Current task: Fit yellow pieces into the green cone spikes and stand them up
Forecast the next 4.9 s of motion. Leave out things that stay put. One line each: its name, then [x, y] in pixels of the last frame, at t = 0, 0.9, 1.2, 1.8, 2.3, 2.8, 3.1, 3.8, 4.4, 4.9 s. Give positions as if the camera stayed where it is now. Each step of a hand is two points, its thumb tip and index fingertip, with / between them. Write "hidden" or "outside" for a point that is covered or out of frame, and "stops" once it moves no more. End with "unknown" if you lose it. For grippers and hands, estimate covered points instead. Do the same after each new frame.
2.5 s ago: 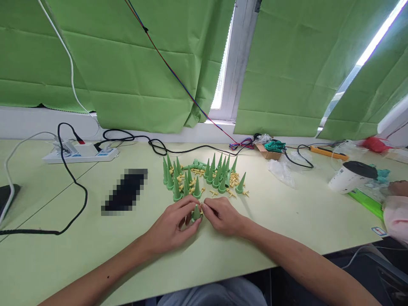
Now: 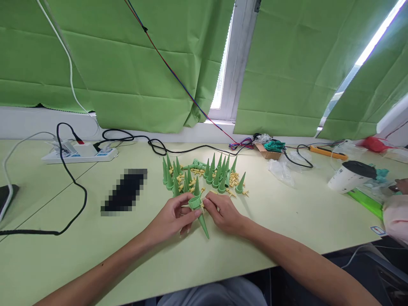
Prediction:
green cone spike: [200, 214] [199, 212] [199, 213] [199, 203] [198, 204] [196, 205] [196, 206] [197, 212] [198, 216] [197, 212]
left hand: [204, 211]/[197, 207] [195, 214]/[203, 210] [192, 214]/[204, 208] [195, 209]/[193, 208] [197, 196]/[193, 213] [204, 208]/[205, 211] [204, 212]/[205, 211] [200, 219]/[204, 215] [196, 218]/[206, 212] [196, 216]/[204, 208]

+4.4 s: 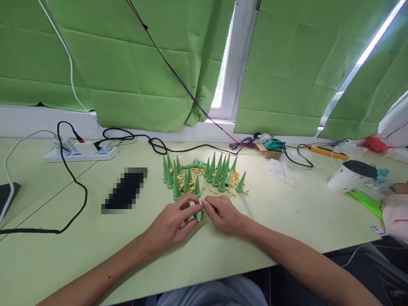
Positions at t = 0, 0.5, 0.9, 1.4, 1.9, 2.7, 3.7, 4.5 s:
green cone spike: [198, 214] [198, 211] [200, 207] [199, 207] [198, 214] [198, 209] [198, 212] [197, 201]
left hand: [196, 217]/[206, 211] [196, 215]/[204, 206] [198, 207]/[196, 196] [197, 196]/[195, 214] [201, 204]/[204, 208] [204, 213]/[199, 199] [194, 214]/[202, 209] [199, 198]/[196, 212]
right hand: [204, 204]/[213, 213] [204, 202]/[215, 211] [207, 197]/[215, 208] [208, 196]/[209, 205] [205, 201]/[206, 208] [205, 201]/[213, 212] [205, 203]/[214, 213] [206, 201]/[207, 209]

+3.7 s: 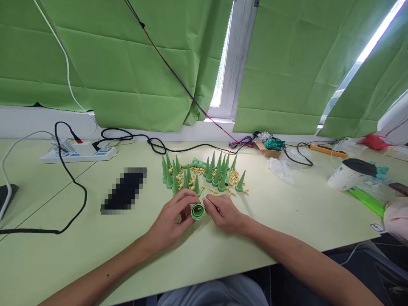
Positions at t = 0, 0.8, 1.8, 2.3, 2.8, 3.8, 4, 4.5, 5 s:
green cone spike: [198, 212] [197, 201] [194, 205] [195, 208] [195, 211] [197, 207] [199, 201] [199, 207] [199, 213]
left hand: [194, 214]/[201, 209] [199, 198]/[195, 212] [201, 208]/[202, 210] [201, 212]/[200, 211] [198, 217]/[201, 213] [192, 210]/[201, 201] [195, 206]/[194, 199] [199, 197]/[199, 217] [202, 204]/[197, 212]

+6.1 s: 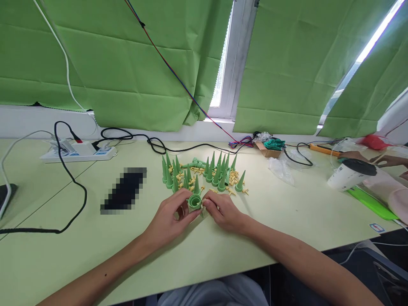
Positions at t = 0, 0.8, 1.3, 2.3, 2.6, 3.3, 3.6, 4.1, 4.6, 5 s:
left hand: [200, 210]/[196, 204] [199, 211]/[198, 207] [195, 210]/[197, 205] [198, 198]/[196, 212] [197, 201]/[194, 212] [202, 211]/[204, 211] [203, 211]/[203, 211] [201, 211]/[198, 214] [198, 214]/[202, 211] [198, 214]/[203, 210]

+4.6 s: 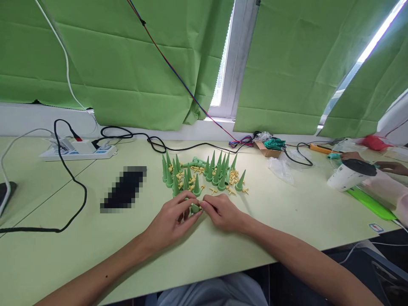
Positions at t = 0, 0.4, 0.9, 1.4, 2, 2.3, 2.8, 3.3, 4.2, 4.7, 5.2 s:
yellow plastic valve piece: hidden hidden hidden hidden [201, 201] [202, 203] [201, 202] [201, 206] [199, 213] stops
left hand: [198, 213]/[202, 210] [198, 213]/[203, 209] [198, 212]/[202, 209] [199, 209]/[202, 208] [200, 203]/[196, 207] [197, 206]/[200, 208] [198, 206]/[198, 211] [199, 199]/[198, 206] [199, 199]/[196, 212] stops
right hand: [202, 204]/[211, 212] [202, 204]/[212, 212] [201, 204]/[211, 212] [202, 200]/[213, 210] [202, 198]/[210, 207] [203, 199]/[211, 208] [203, 200]/[212, 208] [201, 204]/[211, 211] [194, 219]/[200, 218] stops

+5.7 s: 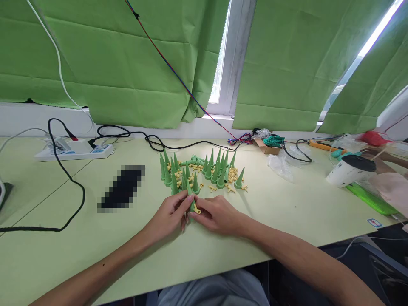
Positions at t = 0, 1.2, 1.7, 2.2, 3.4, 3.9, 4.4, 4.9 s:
yellow plastic valve piece: [197, 209] [194, 201] [195, 202] [194, 202] hidden hidden hidden hidden
yellow plastic valve piece: [212, 189] hidden hidden [205, 193] [198, 197] stops
left hand: [197, 197]/[192, 209] [192, 198]/[190, 200] [193, 197]/[189, 195] [187, 191]/[181, 194] [192, 202]/[191, 204] stops
right hand: [192, 217]/[197, 215] [208, 195]/[201, 179] [206, 196]/[201, 182] [210, 195]/[202, 190] [201, 197]/[198, 196] [196, 205]/[193, 200] [197, 205]/[193, 202] [199, 202]/[195, 200]

